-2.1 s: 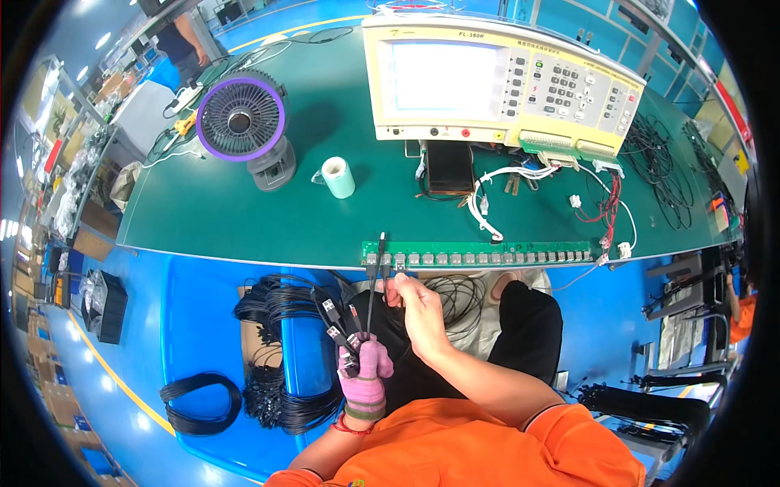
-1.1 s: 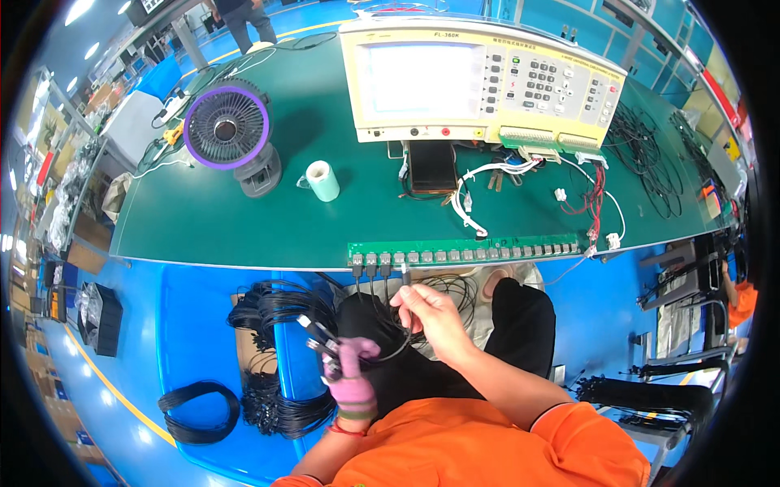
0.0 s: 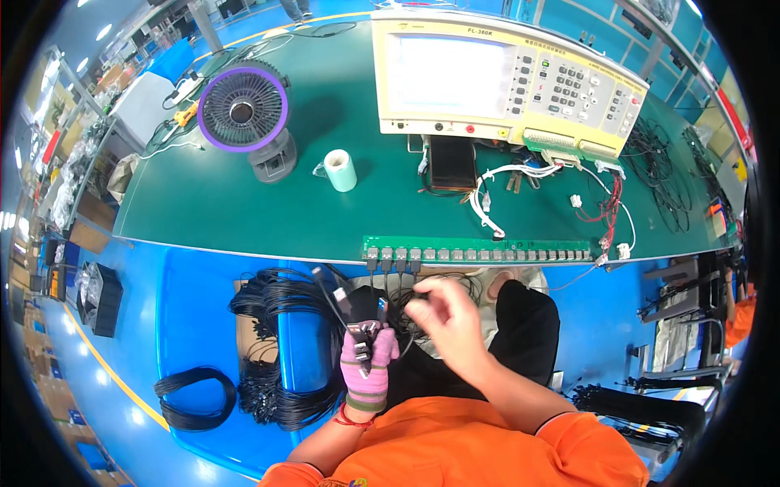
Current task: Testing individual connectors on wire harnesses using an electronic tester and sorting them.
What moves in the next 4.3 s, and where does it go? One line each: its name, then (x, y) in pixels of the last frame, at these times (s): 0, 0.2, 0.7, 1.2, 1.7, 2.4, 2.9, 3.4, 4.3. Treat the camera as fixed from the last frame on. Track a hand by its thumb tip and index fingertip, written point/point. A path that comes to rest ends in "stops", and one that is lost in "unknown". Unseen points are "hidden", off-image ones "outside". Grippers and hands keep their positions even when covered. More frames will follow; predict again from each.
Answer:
bunch of black USB cables: (363, 338) (374, 341) (356, 332) (364, 331) (381, 336) (378, 327) (374, 325) (398, 331) (401, 333)
black USB cable: hidden (411, 307) (439, 274) (428, 266) stops
black USB cable: hidden hidden hidden hidden (422, 328) (444, 267) stops
black USB cable: hidden hidden hidden hidden hidden hidden hidden (423, 304) (458, 267)
left hand: (387, 333)/(382, 327) (396, 331)/(393, 323) (378, 330)/(377, 311) (387, 322)/(394, 311) (407, 337)/(423, 344) (402, 320)/(407, 299) (397, 317)/(413, 309) (419, 320)/(433, 322) (421, 326)/(425, 327)
right hand: (407, 306)/(418, 292) (405, 325)/(402, 310) (441, 284)/(430, 289) (427, 271)/(427, 285) (428, 336)/(406, 322) (439, 278)/(440, 295) (439, 274)/(440, 289) (433, 315)/(426, 304) (462, 265)/(450, 276)

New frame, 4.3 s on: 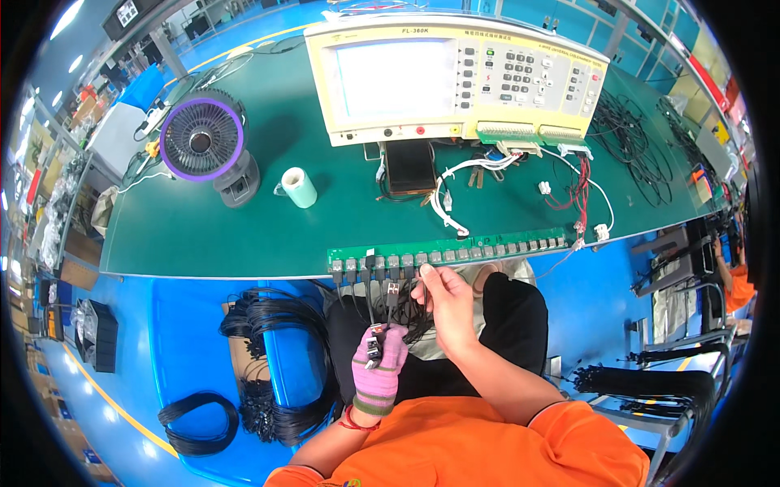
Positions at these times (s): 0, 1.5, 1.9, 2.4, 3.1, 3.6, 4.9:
bunch of black USB cables: (375, 341) (391, 326) (354, 336) (370, 345) (379, 350) (407, 344) (406, 340)
black USB cable: hidden (431, 308) (430, 271) stops
black USB cable: hidden hidden hidden hidden hidden (460, 290) (449, 267)
left hand: (394, 332)/(399, 332) (415, 318)/(413, 305) (373, 321)/(375, 307) (386, 333)/(389, 321) (395, 339)/(399, 327) (427, 345)/(432, 332) (438, 334)/(450, 342)
right hand: (428, 268)/(419, 280) (436, 316)/(433, 309) (431, 281)/(426, 287) (436, 279)/(429, 292) (433, 272)/(427, 284) (474, 286)/(439, 277) (453, 328)/(426, 325)

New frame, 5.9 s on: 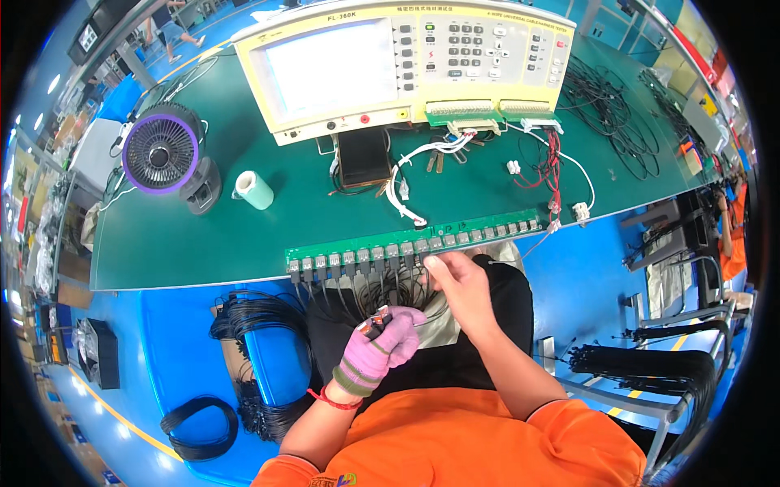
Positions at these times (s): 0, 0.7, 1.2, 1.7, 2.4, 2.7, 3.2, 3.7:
bunch of black USB cables: (377, 323) (384, 323) (387, 306) (398, 311) (406, 319) (416, 329) (231, 468) hidden
black USB cable: hidden (456, 266) (438, 257) (437, 255) (436, 256) (436, 256) (436, 256) hidden
black USB cable: hidden hidden hidden hidden (474, 267) (470, 258) (561, 360) hidden
left hand: (404, 317)/(420, 320) (411, 319)/(412, 301) (394, 315)/(413, 310) (403, 318)/(423, 325) (423, 321)/(433, 310) (430, 332)/(447, 327) outside/(403, 441) unknown
right hand: (427, 261)/(429, 269) (457, 275)/(447, 270) (438, 264)/(432, 279) (439, 252)/(430, 268) (455, 268)/(446, 280) (453, 258)/(444, 274) (393, 457)/(371, 394) (660, 351)/(673, 331)

